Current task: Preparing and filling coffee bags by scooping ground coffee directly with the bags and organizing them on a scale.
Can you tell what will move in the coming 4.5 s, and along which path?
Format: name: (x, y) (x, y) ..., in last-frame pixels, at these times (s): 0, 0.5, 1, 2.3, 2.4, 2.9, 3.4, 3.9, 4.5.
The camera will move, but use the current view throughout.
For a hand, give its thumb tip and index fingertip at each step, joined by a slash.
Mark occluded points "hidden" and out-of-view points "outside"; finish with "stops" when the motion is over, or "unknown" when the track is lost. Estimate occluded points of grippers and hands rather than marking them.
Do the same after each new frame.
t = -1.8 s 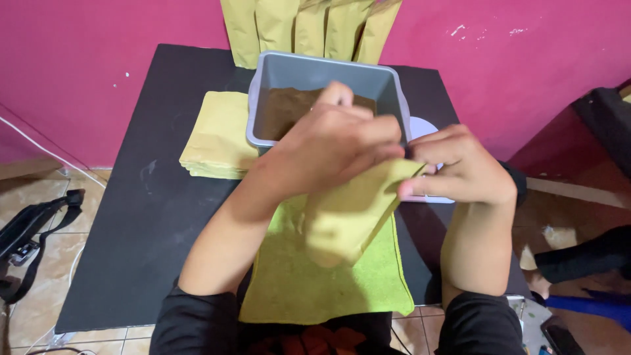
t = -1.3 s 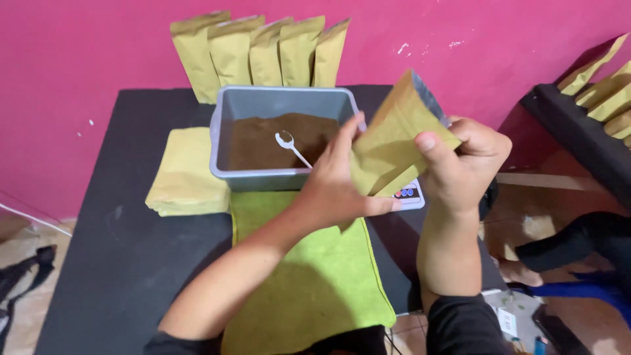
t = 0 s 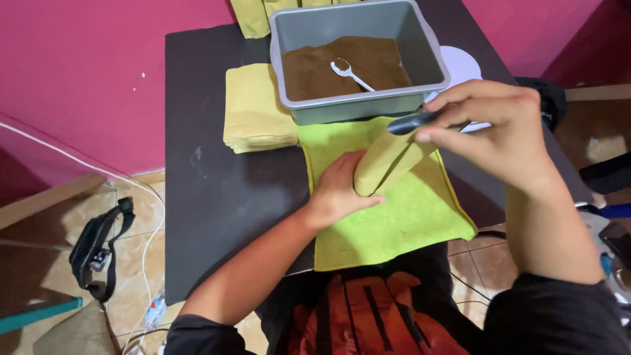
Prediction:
yellow kraft coffee pouch: (396, 155) (389, 147) (394, 149) (395, 158) (396, 156) (398, 154) (404, 215) (416, 223) (471, 181)
left hand: (377, 203)/(368, 153) (389, 202)/(374, 156) (388, 204)/(378, 163) (389, 218)/(381, 155) (388, 218)/(381, 156) (388, 221)/(382, 155) (387, 210)/(389, 165) (397, 214)/(397, 157) (380, 238)/(392, 178)
right hand: (423, 138)/(430, 124) (367, 203)/(380, 139) (371, 187)/(380, 157) (446, 193)/(432, 88) (398, 202)/(397, 136) (380, 206)/(387, 179) (393, 191)/(394, 174) (382, 187)/(379, 155) (428, 196)/(415, 156)

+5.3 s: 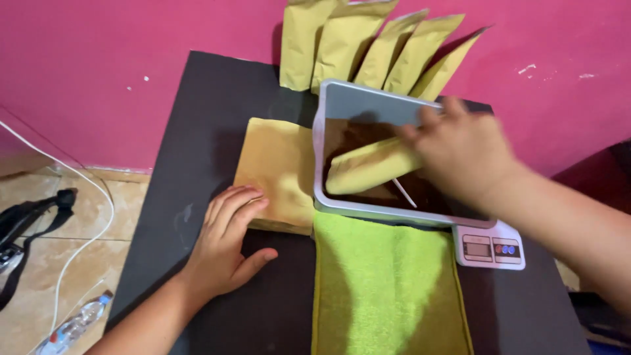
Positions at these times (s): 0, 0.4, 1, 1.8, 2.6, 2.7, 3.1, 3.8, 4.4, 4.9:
yellow kraft coffee pouch: (383, 162) (358, 155) (363, 139) (486, 102) (538, 167) (558, 158) (607, 168) (589, 180) outside (624, 136)
left hand: (278, 250)/(266, 201) (277, 246)/(263, 198) (273, 245)/(266, 207) (259, 226)/(252, 190) (250, 211)/(244, 179) (247, 210)/(240, 179) (240, 202)/(227, 167) (263, 232)/(248, 185) (171, 188)/(123, 185) (170, 188)/(125, 181)
right hand: (426, 136)/(412, 120) (384, 150)/(361, 94) (392, 129)/(397, 97) (553, 125)/(582, 102) (605, 194)/(617, 179) (624, 182)/outside outside outside outside outside

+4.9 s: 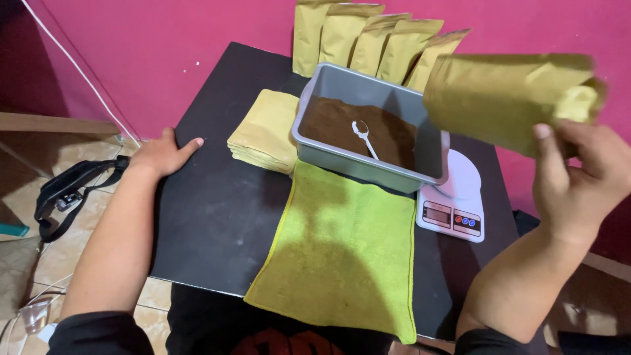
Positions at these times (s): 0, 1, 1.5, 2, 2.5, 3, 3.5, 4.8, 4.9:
yellow kraft coffee pouch: (511, 99) (543, 111) (507, 107) (503, 132) (507, 115) outside (408, 107) (409, 169) (409, 170)
left hand: (198, 143)/(169, 136) (172, 121)/(173, 127) (178, 124)/(173, 127) (189, 126)/(183, 138) (220, 118)/(201, 112) (385, 26)/outside (363, 102)/(376, 56) (397, 147)/(398, 138) (392, 141)/(395, 131)
right hand: (540, 125)/(556, 129) (604, 132)/(610, 142) (550, 136)/(558, 130) (566, 154)/(585, 148) (560, 145)/(580, 144) (429, 108)/(426, 113) (507, 137)/(560, 52) (438, 159)/(487, 115) (443, 162)/(499, 119)

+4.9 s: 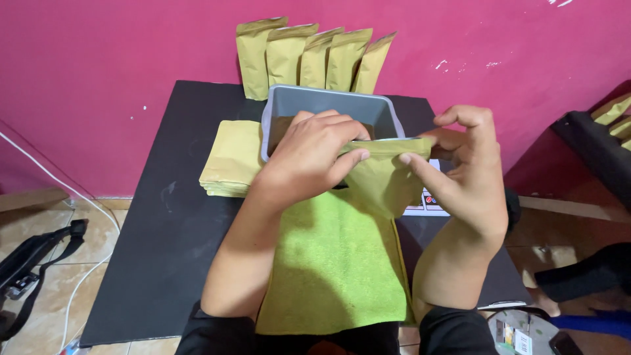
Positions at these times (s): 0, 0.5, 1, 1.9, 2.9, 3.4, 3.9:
yellow kraft coffee pouch: (383, 175) (380, 185) (382, 176) (384, 187) (384, 203) (384, 185) (376, 196)
left hand: (363, 153)/(363, 143) (371, 151)/(370, 147) (365, 154)/(364, 148) (397, 178)/(381, 169) (369, 146)/(376, 138) (391, 146)/(395, 141) (377, 142)/(372, 151)
right hand: (408, 161)/(444, 120) (388, 162)/(410, 116) (405, 169)/(421, 124) (388, 180)/(392, 175) (423, 148)/(425, 146) (395, 151)/(404, 146) (419, 151)/(424, 181)

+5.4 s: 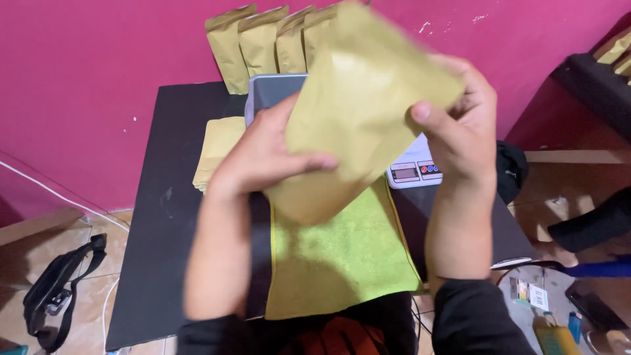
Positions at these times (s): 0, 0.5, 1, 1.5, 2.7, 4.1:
yellow kraft coffee pouch: (355, 113) (323, 214) (328, 215) (302, 212) (299, 213) (294, 214)
left hand: (329, 168)/(328, 101) (318, 244)/(302, 195) (307, 248)/(297, 199) (296, 231)/(302, 223) (364, 263)/(352, 236) (356, 265)/(348, 234)
right hand: (417, 108)/(421, 63) (350, 225)/(347, 178) (291, 273)/(285, 205) (348, 204)/(344, 202) (339, 193)/(336, 195) (334, 190)/(334, 200)

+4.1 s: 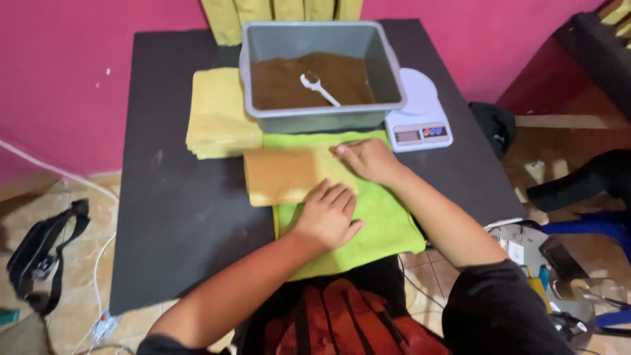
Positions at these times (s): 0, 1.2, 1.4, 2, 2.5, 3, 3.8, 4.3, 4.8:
yellow kraft coffee pouch: (299, 175) (297, 166) (302, 164) (104, 19) (196, 82) (217, 82) stops
yellow kraft coffee pouch: (348, 9) (348, 9) (348, 9) (348, 9) (348, 9) (348, 9) outside (320, 59) (382, 140)
left hand: (363, 223)/(355, 193) (355, 210)/(351, 195) (311, 198)/(318, 156) (138, 106)/(74, 35) (224, 85)/(204, 49) (234, 32)/(231, 6) outside outside/(315, 0) (401, 175)/(403, 137)
right hand: (342, 149)/(340, 160) (336, 180)/(351, 182) (332, 206)/(338, 180) (369, 176)/(372, 168) (376, 172)/(376, 171) (370, 159)/(371, 156) (380, 171)/(382, 171) (385, 178)/(386, 173) (394, 162)/(392, 136)

